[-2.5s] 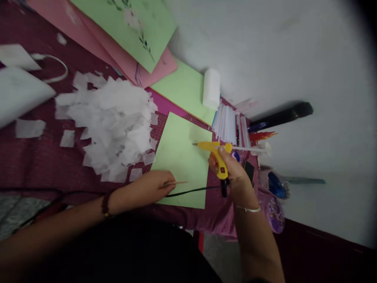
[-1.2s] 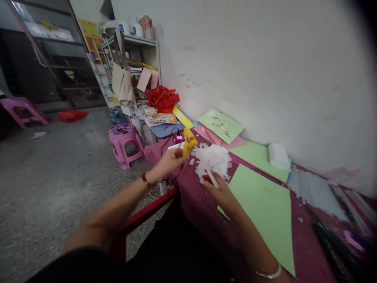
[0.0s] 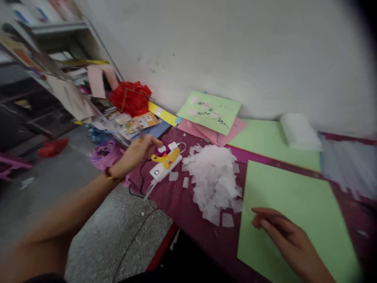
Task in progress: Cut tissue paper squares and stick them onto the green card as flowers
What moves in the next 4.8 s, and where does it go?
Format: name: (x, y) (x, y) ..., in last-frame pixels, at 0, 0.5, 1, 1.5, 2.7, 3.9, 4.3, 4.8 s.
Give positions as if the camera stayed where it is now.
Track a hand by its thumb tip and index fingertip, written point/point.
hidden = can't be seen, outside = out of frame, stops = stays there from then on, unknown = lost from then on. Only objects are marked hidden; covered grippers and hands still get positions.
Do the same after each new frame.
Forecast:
pointed wooden stick: hidden (279, 231) (301, 244) (315, 220) outside (376, 221) outside (358, 219)
white tissue square: hidden hidden hidden (242, 192) (324, 183) (309, 183) (304, 190) (304, 193)
right hand: (259, 223)/(252, 216) (292, 261)/(279, 255) (300, 252)/(288, 250) (306, 232)/(304, 227) (376, 216)/outside outside/(366, 218) outside/(370, 224) (361, 227)/(344, 215)

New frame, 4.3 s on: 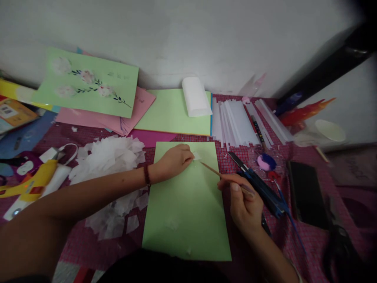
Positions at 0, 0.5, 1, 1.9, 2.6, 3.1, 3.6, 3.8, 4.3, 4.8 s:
pointed wooden stick: (227, 179) (215, 177) (211, 178) hidden (224, 185) (234, 178) (227, 184) (225, 187) (231, 183) (244, 180)
white tissue square: (173, 223) (173, 223) (173, 223) (173, 223) (173, 223) (173, 223) (176, 208) (177, 202) (180, 185) (206, 161)
left hand: (192, 158)/(191, 163) (193, 166)/(194, 165) (191, 155)/(191, 160) (176, 162)/(178, 166) (166, 222)/(173, 223) (187, 163)/(186, 163) (166, 215)/(175, 214) (169, 215)/(168, 219) (172, 185)/(173, 187) (197, 160)/(198, 163)
right hand: (229, 184)/(220, 179) (216, 182)/(208, 178) (210, 184)/(202, 181) unknown

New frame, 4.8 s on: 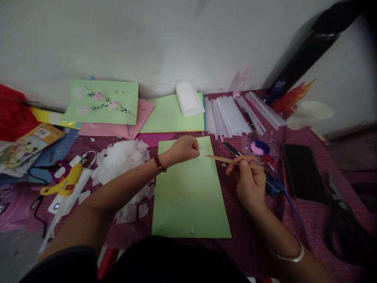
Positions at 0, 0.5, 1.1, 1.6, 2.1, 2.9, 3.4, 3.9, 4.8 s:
pointed wooden stick: (232, 161) (228, 157) (216, 153) (214, 150) (221, 151) (214, 150) (216, 147) (225, 143) (221, 149)
white tissue square: (202, 152) (192, 153) (191, 151) (192, 150) (192, 151) (193, 150) (195, 147) (197, 148) (197, 151)
left hand: (194, 152)/(195, 155) (177, 165)/(178, 169) (179, 164)/(180, 166) (181, 161)/(182, 162) (180, 159)/(180, 162) (182, 158)/(182, 160) (189, 147)/(188, 149) (191, 148)/(190, 150) (192, 151)/(192, 152)
right hand: (243, 159)/(236, 163) (233, 153)/(227, 157) (219, 151)/(215, 157) (214, 148)/(210, 153) (224, 147)/(220, 154) (217, 148)/(212, 154) (215, 144)/(212, 148) (231, 137)/(226, 140) (225, 145)/(220, 149)

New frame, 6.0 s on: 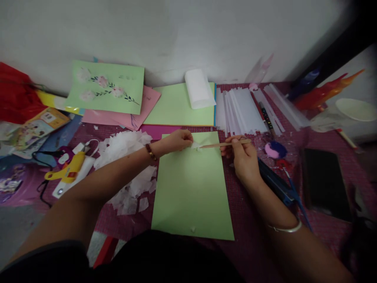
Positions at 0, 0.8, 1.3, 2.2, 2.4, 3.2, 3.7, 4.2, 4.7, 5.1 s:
pointed wooden stick: (225, 144) (229, 149) (233, 149) (233, 151) (229, 151) (227, 149) (222, 146) (238, 148) (227, 150) (223, 149)
white tissue square: hidden hidden (151, 158) (186, 123) (177, 134) (175, 149) (175, 150) (201, 151) (200, 149) (198, 149)
left hand: (188, 143)/(190, 144) (153, 184)/(149, 180) (147, 159)/(143, 160) (187, 121)/(185, 123) (176, 130)/(172, 132) (173, 148)/(171, 150) (174, 149)/(172, 151) (195, 149)/(195, 151) (196, 148)/(198, 150) (187, 144)/(189, 141)
right hand: (231, 137)/(226, 142) (234, 142)/(232, 146) (239, 141)/(234, 145) (240, 146)/(232, 150) (234, 146)/(227, 150) (231, 144)/(225, 147) (227, 143)/(221, 146) (250, 142)/(244, 146) (233, 145)/(226, 149) (229, 144)/(223, 149)

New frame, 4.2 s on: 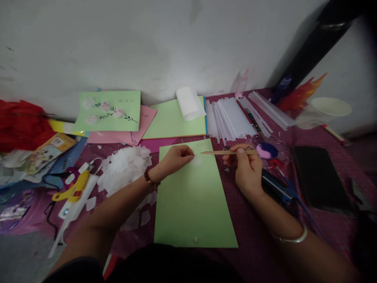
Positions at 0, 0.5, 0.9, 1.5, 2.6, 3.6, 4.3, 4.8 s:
pointed wooden stick: (229, 153) (220, 156) (216, 155) (224, 153) (221, 158) (224, 154) stops
white tissue square: hidden hidden hidden hidden (150, 171) hidden hidden (190, 166)
left hand: (191, 157)/(191, 159) (193, 156)/(194, 158) (183, 154)/(185, 151) (148, 156)/(152, 157) (149, 170)/(149, 174) (193, 166)/(193, 167) (185, 177)/(187, 172) (181, 164)/(182, 167)
right hand: (238, 146)/(233, 150) (225, 151)/(219, 155) (221, 150)/(216, 155) (230, 148)/(227, 151) (224, 154)/(222, 158) (229, 149)/(225, 153) (230, 149)/(225, 152) (232, 148)/(226, 152)

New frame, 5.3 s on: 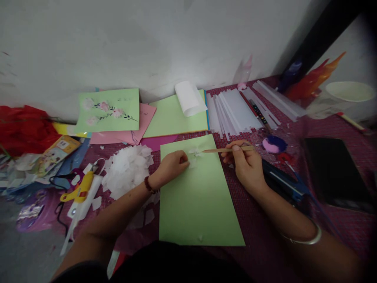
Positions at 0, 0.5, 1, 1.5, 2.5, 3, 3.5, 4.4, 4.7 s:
pointed wooden stick: (228, 149) (227, 149) (226, 150) (227, 149) (224, 153) (221, 153) (216, 152) (220, 170) (210, 163)
white tissue square: (193, 164) (193, 164) (187, 157) (181, 152) (198, 155) stops
left hand: (186, 163)/(186, 163) (182, 167)/(183, 168) (194, 167)/(190, 169) (177, 153)/(175, 158) (195, 154)/(194, 160) (170, 160)/(171, 156) (148, 189)/(151, 186) (104, 192)/(109, 192) (138, 161)/(146, 164)
right hand: (232, 144)/(228, 149) (232, 144)/(228, 149) (231, 145)/(226, 150) (232, 143)/(228, 149) (229, 149)/(222, 153) (225, 150)/(219, 154) (224, 148)/(221, 151) (224, 164)/(225, 166) (215, 156)/(215, 159)

